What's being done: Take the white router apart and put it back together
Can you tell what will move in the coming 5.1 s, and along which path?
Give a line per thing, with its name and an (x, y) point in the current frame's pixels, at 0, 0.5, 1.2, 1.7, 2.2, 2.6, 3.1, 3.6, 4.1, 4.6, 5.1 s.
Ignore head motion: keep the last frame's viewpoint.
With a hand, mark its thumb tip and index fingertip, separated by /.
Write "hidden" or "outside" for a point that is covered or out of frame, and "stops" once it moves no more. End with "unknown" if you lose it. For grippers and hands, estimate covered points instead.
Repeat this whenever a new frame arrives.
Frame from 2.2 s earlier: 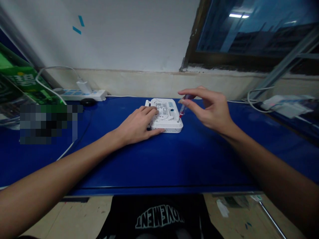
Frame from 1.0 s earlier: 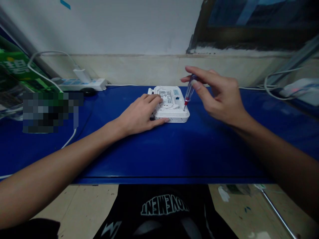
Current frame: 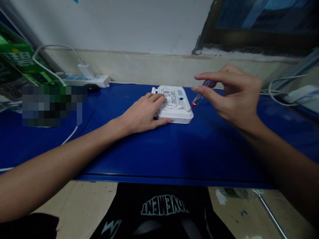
left hand: (171, 120)/(168, 102) (171, 121)/(168, 102) (171, 121)/(168, 102) (171, 120)/(168, 102) (171, 121)/(169, 102) (171, 120)/(169, 102) (171, 120)/(168, 101) (171, 120)/(169, 102) (171, 120)/(168, 101) (170, 121)/(172, 101) (165, 120)/(178, 106)
right hand: (197, 88)/(195, 75) (198, 86)/(190, 75) (192, 91)/(188, 84) (188, 94)/(187, 84) (190, 99)/(188, 84) (193, 96)/(187, 78) (188, 96)/(193, 84) (189, 98)/(189, 89) (197, 102)/(192, 87) (190, 100)/(191, 87) (190, 98)/(195, 84)

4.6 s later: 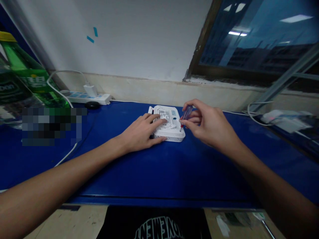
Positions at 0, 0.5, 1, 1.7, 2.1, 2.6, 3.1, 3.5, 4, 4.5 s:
screwdriver with clear purple handle: (185, 117) (189, 115) (195, 109) (191, 113) (194, 110) (197, 107) (195, 110) stops
left hand: (165, 139)/(167, 121) (161, 138)/(172, 126) (173, 147)/(182, 133) (175, 151)/(185, 135) (174, 145)/(176, 142) (168, 140)/(170, 129) (163, 142)/(173, 127) (162, 141)/(171, 130) stops
right hand: (181, 122)/(182, 111) (181, 122)/(185, 110) (186, 112)/(192, 102) (182, 119)/(189, 112) (183, 114)/(191, 105) (186, 109)/(194, 97) (185, 112)/(191, 100) (184, 116)/(188, 104) (184, 115)/(192, 108) (183, 115)/(186, 107)

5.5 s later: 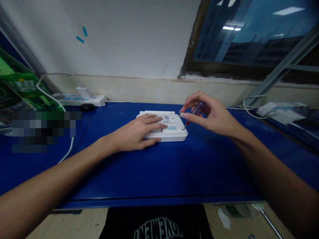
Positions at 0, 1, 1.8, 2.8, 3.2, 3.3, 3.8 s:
right hand: (182, 118)/(185, 106) (189, 107)/(179, 99) (186, 109)/(182, 103) (185, 110)/(182, 103) (183, 110)/(181, 103) (184, 109)/(181, 103) (185, 107)/(183, 102)

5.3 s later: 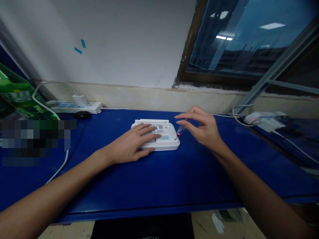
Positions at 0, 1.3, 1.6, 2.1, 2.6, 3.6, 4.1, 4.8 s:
screwdriver with clear purple handle: (180, 130) (179, 131) (178, 129) (180, 130) (180, 130) (178, 124) stops
right hand: (179, 121)/(175, 117) (176, 125)/(173, 119) (180, 124)/(172, 116) (180, 123)/(174, 118) (180, 123)/(173, 116) (179, 123)/(174, 109) (178, 124)/(172, 111) (176, 123)/(170, 113)

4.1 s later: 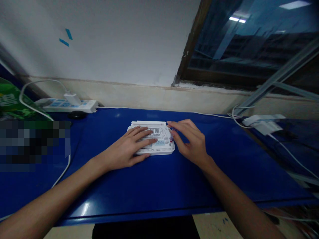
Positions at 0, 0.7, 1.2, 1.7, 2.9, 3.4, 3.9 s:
screwdriver with clear purple handle: (172, 135) (172, 136) (175, 136) (174, 135) (176, 139) stops
right hand: (173, 134)/(167, 123) (171, 133)/(165, 125) (176, 133)/(170, 125) (173, 131)/(167, 124) (176, 136)/(168, 128) (180, 135)/(173, 128) (178, 135)/(170, 127)

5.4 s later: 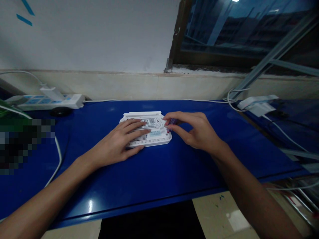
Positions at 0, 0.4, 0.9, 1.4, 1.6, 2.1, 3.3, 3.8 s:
screwdriver with clear purple handle: (170, 126) (172, 124) (170, 124) (167, 124) (168, 120) (172, 122) (174, 110) (175, 110)
right hand: (170, 126)/(163, 121) (170, 127)/(168, 125) (174, 128)/(174, 132) (169, 127)/(161, 128) (166, 129)/(162, 125) (166, 134)/(166, 130) (168, 117)/(173, 98) (168, 118)/(174, 97)

